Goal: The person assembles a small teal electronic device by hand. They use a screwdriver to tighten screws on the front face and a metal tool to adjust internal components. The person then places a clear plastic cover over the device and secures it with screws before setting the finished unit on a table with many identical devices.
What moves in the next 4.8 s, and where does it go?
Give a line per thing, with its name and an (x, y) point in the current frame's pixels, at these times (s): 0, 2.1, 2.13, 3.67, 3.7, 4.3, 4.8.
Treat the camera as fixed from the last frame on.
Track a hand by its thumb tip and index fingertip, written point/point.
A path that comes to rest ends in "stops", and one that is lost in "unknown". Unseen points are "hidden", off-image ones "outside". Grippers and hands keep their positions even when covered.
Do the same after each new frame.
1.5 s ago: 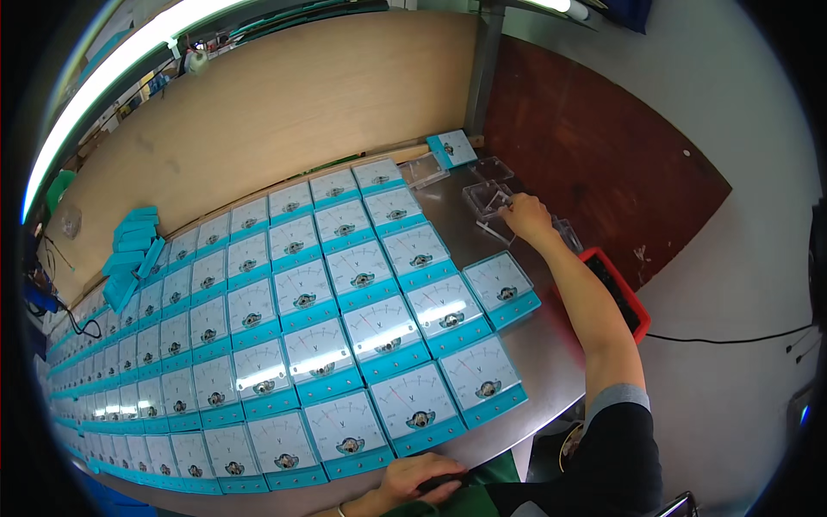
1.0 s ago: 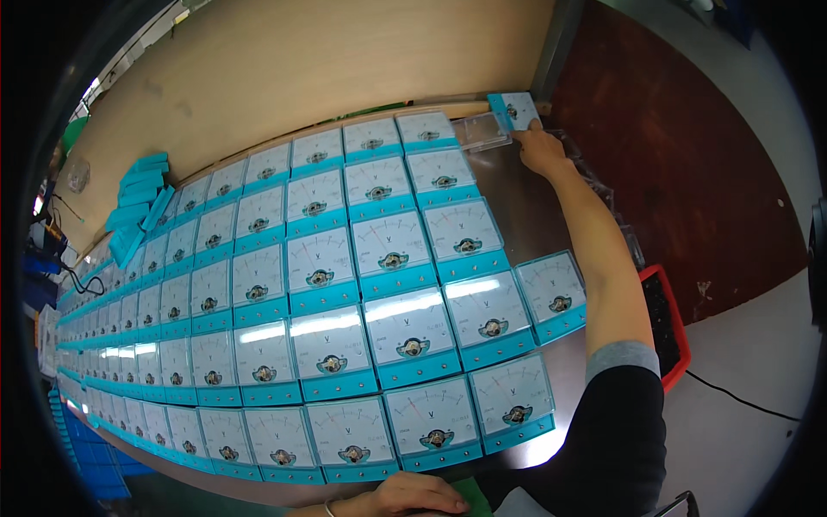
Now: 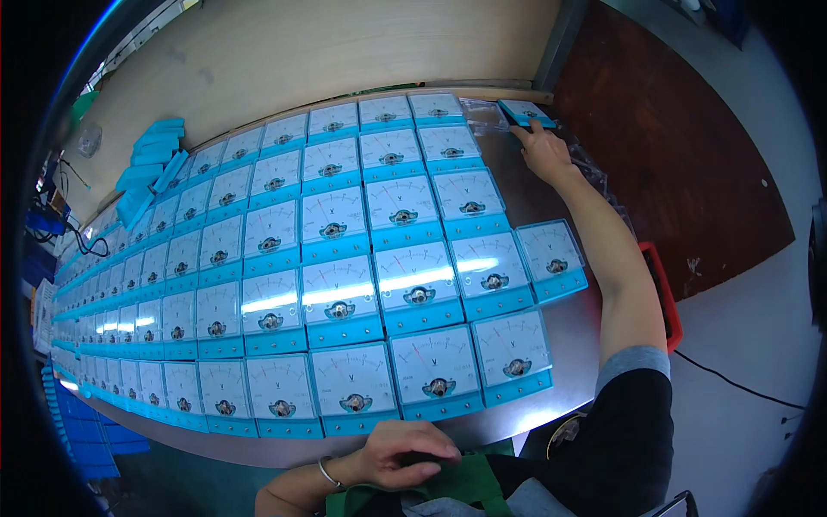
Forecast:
teal voltmeter with white dial: (527, 114) (525, 135) (525, 136) (475, 465) (476, 467) (520, 468) (491, 496)
clear plastic cover: (485, 116) (511, 152) (511, 152) hidden hidden hidden (587, 333)
red-handled screwdriver: hidden hidden hidden (550, 455) (550, 455) (565, 421) (611, 392)
left hand: (436, 466)/(453, 453) (456, 462)/(472, 451) (457, 462)/(472, 452) (460, 454)/(457, 400) (459, 455)/(457, 401) (486, 476)/(476, 388) (448, 481)/(464, 433)
right hand: (529, 149)/(515, 128) (530, 153)/(531, 144) (532, 152)/(533, 144) (544, 422)/(524, 390) (556, 415)/(527, 390) (540, 419)/(528, 409) (603, 370)/(600, 359)

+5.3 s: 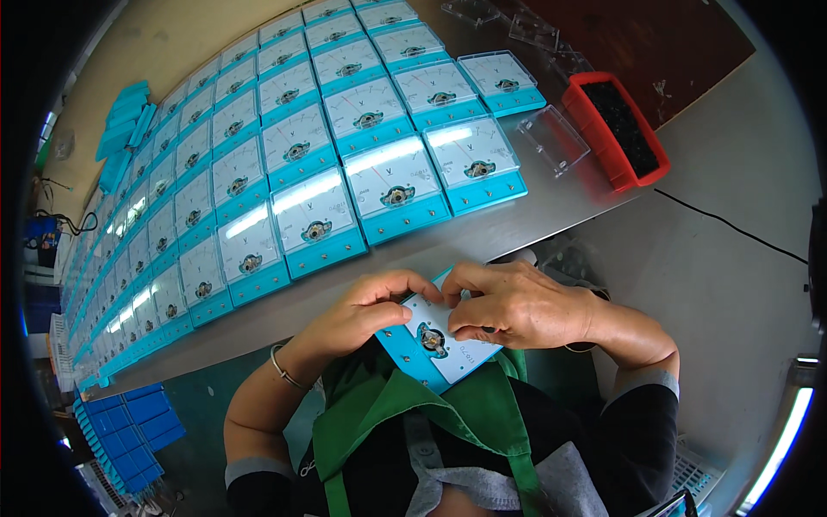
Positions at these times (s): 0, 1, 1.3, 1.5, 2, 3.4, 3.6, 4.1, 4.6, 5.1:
teal voltmeter with white dial: (439, 333) (450, 334) (451, 336) (451, 337) (452, 337) (452, 340) (455, 338) (447, 331) (443, 316) (450, 309)
red-handled screwdriver: (586, 233) (532, 278) (528, 274) (525, 272) hidden (586, 252) (568, 265) (522, 296) (558, 245) (526, 271)
left hand: (407, 317)/(438, 299) (417, 322)/(443, 301) (418, 321)/(445, 291) (419, 322)/(443, 284) (418, 326)/(441, 284) (418, 332)/(441, 281) (423, 328)/(445, 277) (425, 331)/(438, 284) (431, 305)/(445, 295) (438, 304)/(447, 289)
right hand: (471, 335)/(465, 329) (505, 292)/(502, 275) (471, 331)/(464, 317) (468, 333)/(474, 326) (501, 317)/(498, 302) (519, 296)/(518, 286) (498, 308)/(493, 293) (489, 306)/(477, 269) (557, 234)/(548, 208) (557, 259)/(560, 241)

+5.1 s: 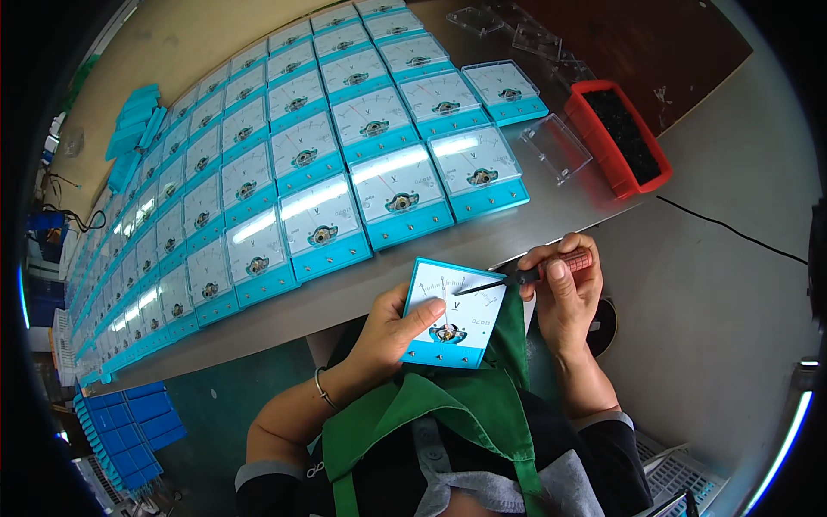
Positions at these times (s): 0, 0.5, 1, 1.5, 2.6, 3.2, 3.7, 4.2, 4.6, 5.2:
teal voltmeter with white dial: (452, 313) (452, 316) (452, 316) (451, 317) (454, 317) (458, 321) (423, 311) (297, 292) (245, 295) (229, 298)
red-handled screwdriver: (527, 275) (516, 282) (529, 271) (508, 284) (515, 295) (514, 298) (554, 237) (356, 13) hidden hidden
left hand: (440, 307)/(450, 294) (442, 309)/(451, 297) (437, 302)/(450, 295) (440, 308)/(451, 297) (444, 317)/(452, 305) (451, 329)/(457, 308) (420, 344)/(437, 293) (302, 332)/(298, 274) (247, 331)/(251, 284) (232, 338)/(237, 284)
right hand: (558, 264)/(561, 246) (543, 285)/(550, 261) (559, 277)/(565, 257) (550, 273)/(547, 259) (543, 292)/(542, 270) (552, 294)/(550, 275) (586, 197)/(576, 181) (321, 30)/(311, 17) unknown

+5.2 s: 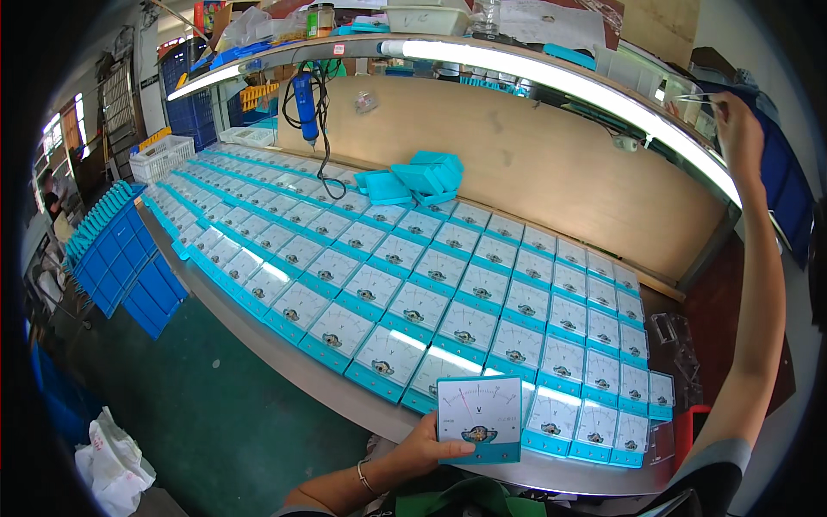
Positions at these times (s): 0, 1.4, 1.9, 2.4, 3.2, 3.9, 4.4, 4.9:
teal voltmeter with white dial: (479, 419) (573, 471) (572, 482) (576, 488) (579, 491) (578, 493) stops
red-handled screwdriver: hidden (648, 494) (625, 504) (621, 511) (621, 515) stops
metal tweezers: (695, 98) (645, 484) (613, 495) (611, 500) (612, 505) (609, 508) stops
left hand: (471, 447)/(481, 412) (563, 490)/(571, 466) (563, 499)/(568, 479) (568, 505)/(569, 489) (572, 508)/(572, 491) stops
right hand: (717, 106)/(716, 97) (637, 490)/(638, 483) (599, 499)/(601, 494) (599, 503)/(599, 499) (599, 508)/(601, 503) (594, 512)/(600, 506) stops

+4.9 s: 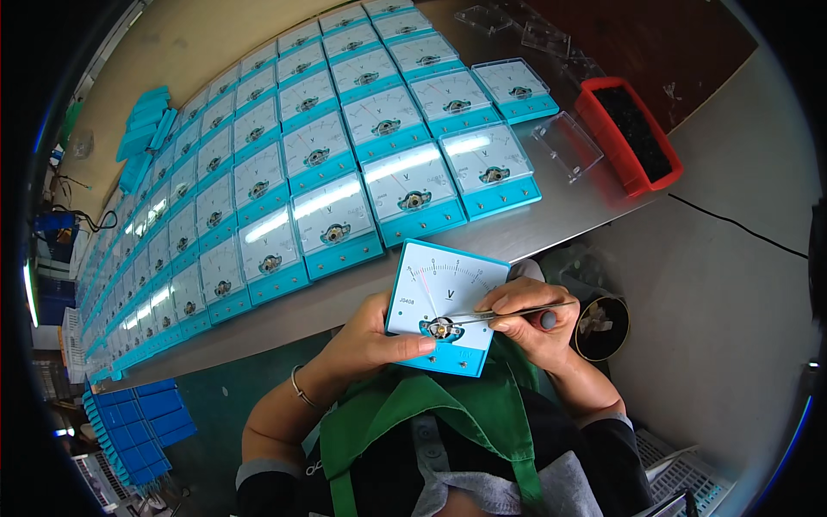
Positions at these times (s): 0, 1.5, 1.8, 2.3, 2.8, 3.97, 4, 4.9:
red-handled screwdriver: (547, 319) (540, 332) (541, 323) (542, 313) (579, 231) (514, 296) stops
metal tweezers: (514, 313) (512, 324) (509, 314) (512, 305) (591, 206) (564, 190) stops
left hand: (434, 344)/(443, 303) (435, 342)/(448, 307) (430, 323)/(442, 304) (434, 314)/(443, 300) (427, 319)/(443, 301) (439, 306)/(450, 294) (440, 306)/(450, 294) unknown
right hand: (490, 330)/(495, 313) (489, 338)/(495, 323) (487, 329)/(494, 312) (495, 319)/(498, 302) (577, 222)/(588, 184) (542, 293)/(548, 276) (542, 294)/(548, 277) (541, 297)/(546, 282)

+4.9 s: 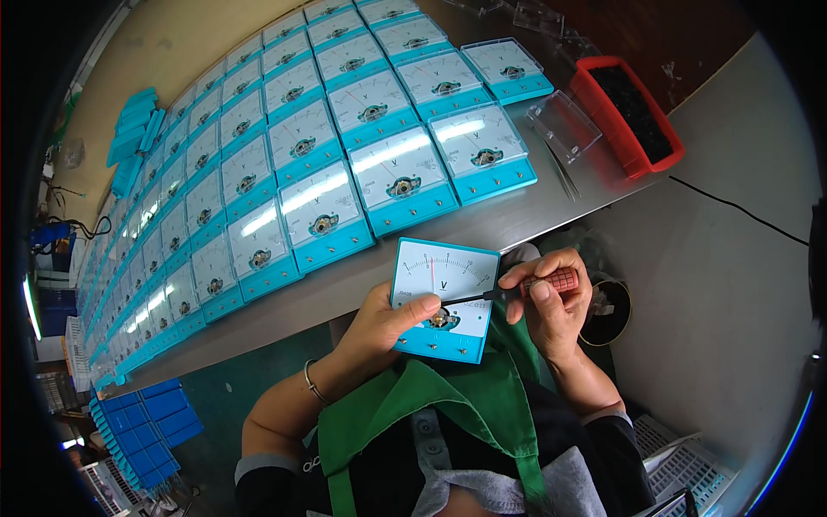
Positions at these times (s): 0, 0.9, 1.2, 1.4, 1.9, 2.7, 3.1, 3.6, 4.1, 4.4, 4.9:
red-handled screwdriver: (508, 291) (505, 291) (506, 293) (505, 296) (504, 299) (513, 291) (510, 290) (512, 294) (516, 289) (518, 293) (535, 280)
right hand: (539, 285)/(544, 269) (544, 277)/(542, 262) (541, 281)/(541, 265) (542, 281)/(541, 266) (541, 283)/(540, 273) (554, 279)/(553, 266) (549, 280)/(548, 267) (552, 287)/(551, 271) (554, 280)/(553, 267) (558, 282)/(557, 269) (577, 269)/(571, 259)

